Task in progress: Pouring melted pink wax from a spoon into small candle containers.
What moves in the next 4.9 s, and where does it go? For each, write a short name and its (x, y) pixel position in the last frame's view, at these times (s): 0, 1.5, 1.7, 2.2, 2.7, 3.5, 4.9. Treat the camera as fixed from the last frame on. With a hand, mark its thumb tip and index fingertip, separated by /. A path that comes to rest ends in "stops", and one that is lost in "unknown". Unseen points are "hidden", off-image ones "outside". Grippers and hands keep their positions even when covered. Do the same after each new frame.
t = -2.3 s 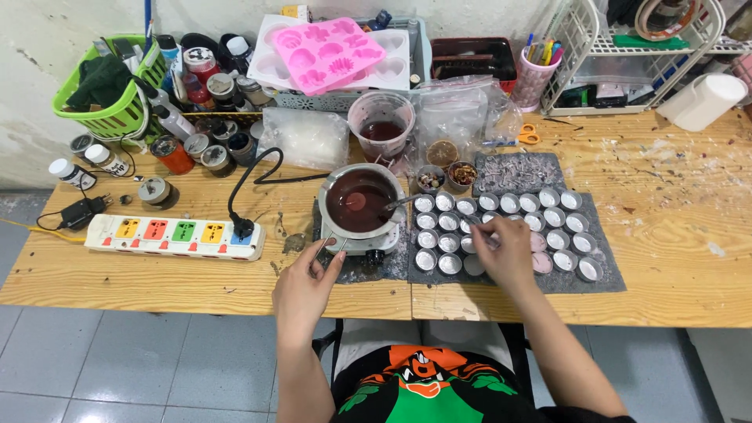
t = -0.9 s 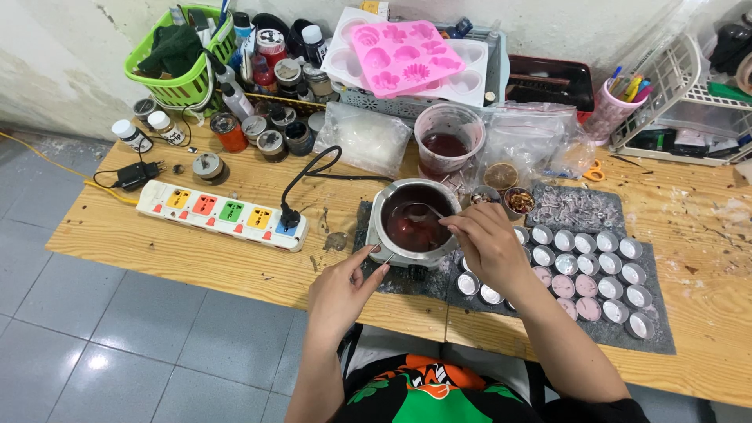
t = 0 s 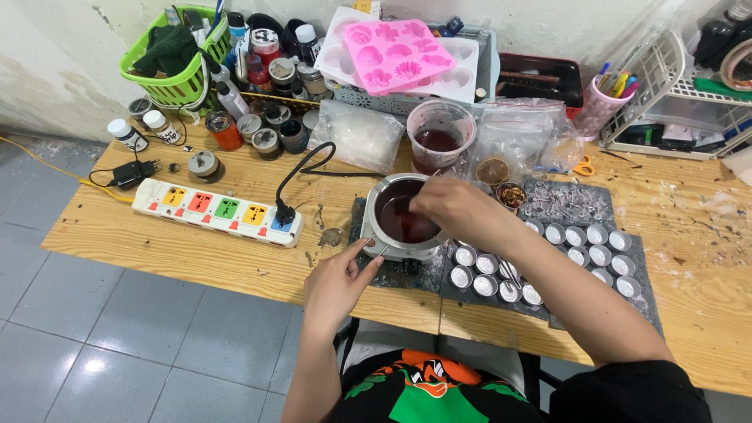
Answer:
right hand: (422, 214)/(415, 206) (446, 206)/(445, 208) (439, 210)/(433, 204) (453, 214)/(449, 211) (450, 215)/(445, 207) (451, 217)/(447, 211) (435, 202)/(437, 204)

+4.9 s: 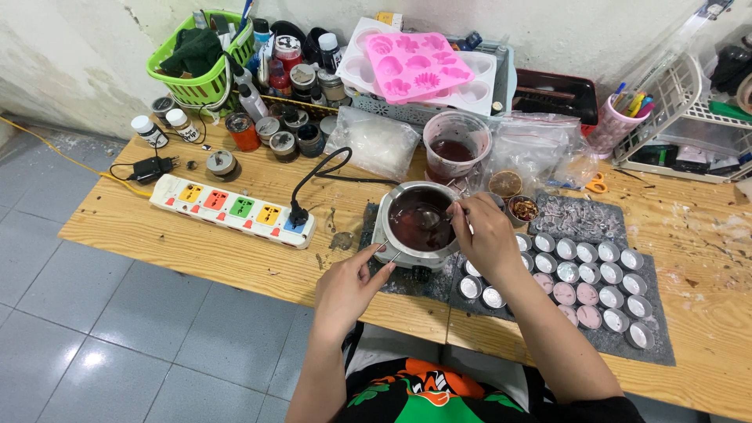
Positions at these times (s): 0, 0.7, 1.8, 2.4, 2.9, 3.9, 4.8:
metal spoon: (441, 216) (451, 234) (447, 225) (449, 226) (439, 217) (452, 206) (451, 233)
right hand: (453, 208)/(455, 210) (467, 225)/(463, 224) (462, 214)/(462, 216) (467, 220)/(465, 220) (488, 202)/(474, 206) (495, 205)/(484, 203) (493, 212)/(477, 220)

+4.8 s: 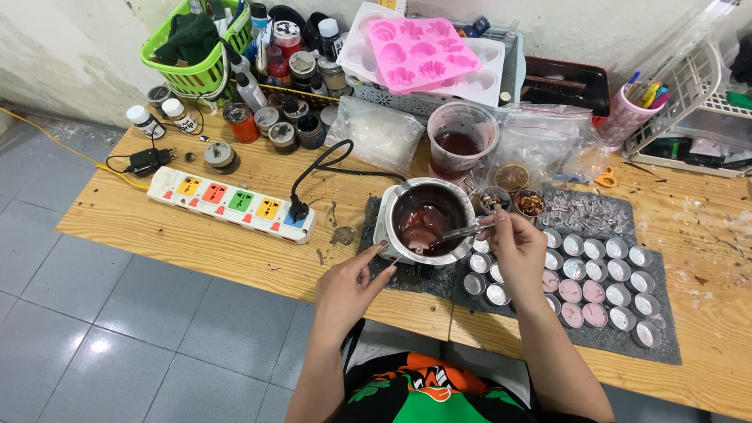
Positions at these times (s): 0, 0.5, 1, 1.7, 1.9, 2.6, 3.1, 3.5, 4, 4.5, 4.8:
metal spoon: (455, 235) (459, 209) (450, 237) (452, 239) (451, 237) (459, 245) (461, 252) (462, 248) (456, 237) (461, 233) (461, 233)
right hand: (499, 214)/(482, 222) (504, 203)/(491, 205) (475, 237)/(469, 237) (510, 218)/(492, 227) (507, 227)/(490, 233) (514, 265)/(501, 263) (517, 297)/(507, 284) (519, 292)/(508, 283) (479, 237)/(475, 228) (528, 270)/(539, 266) (516, 277)/(529, 275)

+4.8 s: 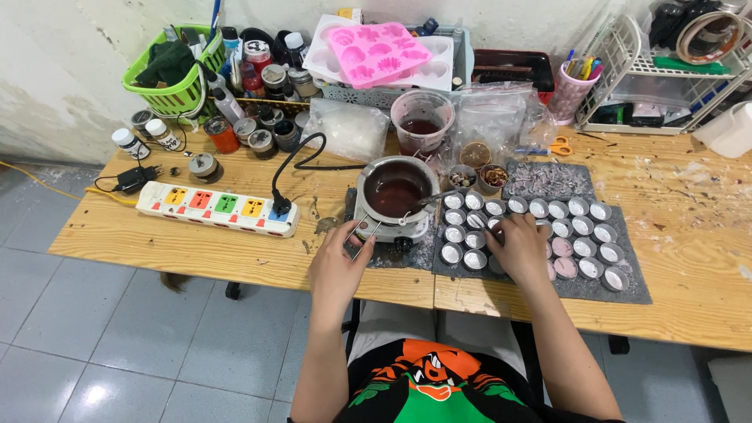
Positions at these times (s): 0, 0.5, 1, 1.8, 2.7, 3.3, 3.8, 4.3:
metal tweezers: (483, 228) (447, 234) (449, 227) (577, 187) (627, 201) (637, 256) (652, 248) (475, 172)
pink wax tealight disc: (565, 268) (565, 268) (565, 268) (565, 268) (565, 268) (565, 268) (573, 250) (428, 188)
left hand: (374, 241)/(358, 225) (376, 243)/(358, 224) (376, 242)/(360, 225) (378, 244)/(361, 227) (373, 243)/(359, 222) (368, 238)/(352, 218) (340, 230)/(327, 219) (316, 222)/(330, 228)
right hand: (486, 236)/(497, 233) (455, 244)/(455, 234) (457, 235)/(457, 229) (572, 185)/(574, 185) (605, 202)/(609, 195) (619, 254)/(627, 248) (641, 244)/(654, 238) (468, 173)/(473, 163)

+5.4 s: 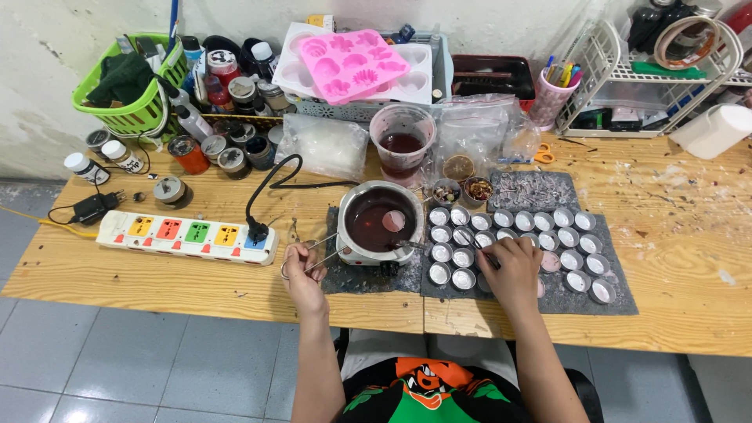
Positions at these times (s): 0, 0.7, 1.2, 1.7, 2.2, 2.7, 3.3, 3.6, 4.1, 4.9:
metal spoon: (411, 244) (394, 230) (396, 225) (403, 194) (397, 208) (391, 211) (395, 210) (394, 211) (399, 207) (394, 214)
pink wax tealight disc: (394, 220) (394, 220) (386, 220) (375, 223) (375, 226) (375, 226) (376, 226) (378, 228) (382, 225) (373, 232)
right hand: (480, 253)/(487, 253) (415, 222)/(407, 218) (428, 210)/(418, 211) (441, 202)/(433, 197) (424, 224)/(417, 216) (411, 223)/(405, 216) (418, 226)/(410, 218) (420, 225)/(413, 217) (425, 221)/(419, 215) (419, 226)/(413, 219)

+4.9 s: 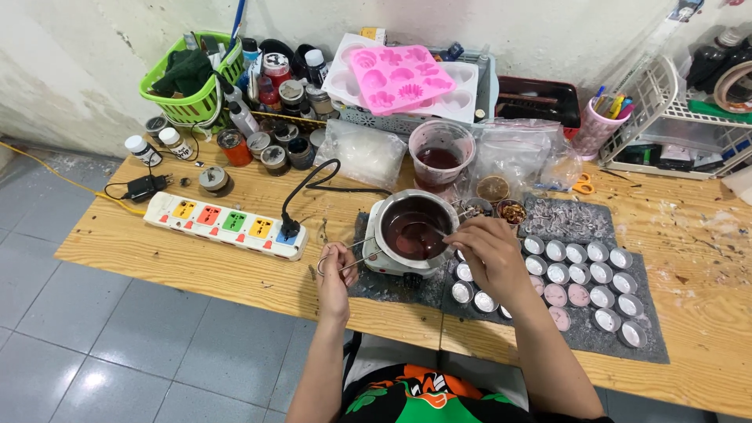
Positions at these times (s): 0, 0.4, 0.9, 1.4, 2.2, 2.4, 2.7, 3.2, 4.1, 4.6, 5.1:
metal spoon: (434, 230) (437, 224) (429, 220) (430, 217) (429, 220) (423, 229) (436, 209) (437, 228) (436, 219) (442, 230) (438, 211)
pink wax tealight disc: (410, 244) hidden hidden hidden hidden hidden hidden hidden hidden (399, 237) (406, 226)
left hand: (334, 247)/(343, 254) (331, 246)/(342, 254) (327, 226)/(337, 238) (319, 215)/(329, 228) (322, 207)/(329, 222) (321, 205)/(329, 220) (322, 205)/(330, 220) (323, 208)/(331, 222) (324, 212)/(333, 224) stops
right hand: (456, 245)/(451, 237) (452, 241)/(449, 234) (447, 234)/(445, 229) (448, 229)/(444, 225) (449, 234)/(446, 229) (448, 239)/(443, 233) (465, 222)/(459, 217) (457, 245)/(453, 237) (460, 241)/(452, 235) (462, 224)/(453, 227) (466, 219)/(458, 216)

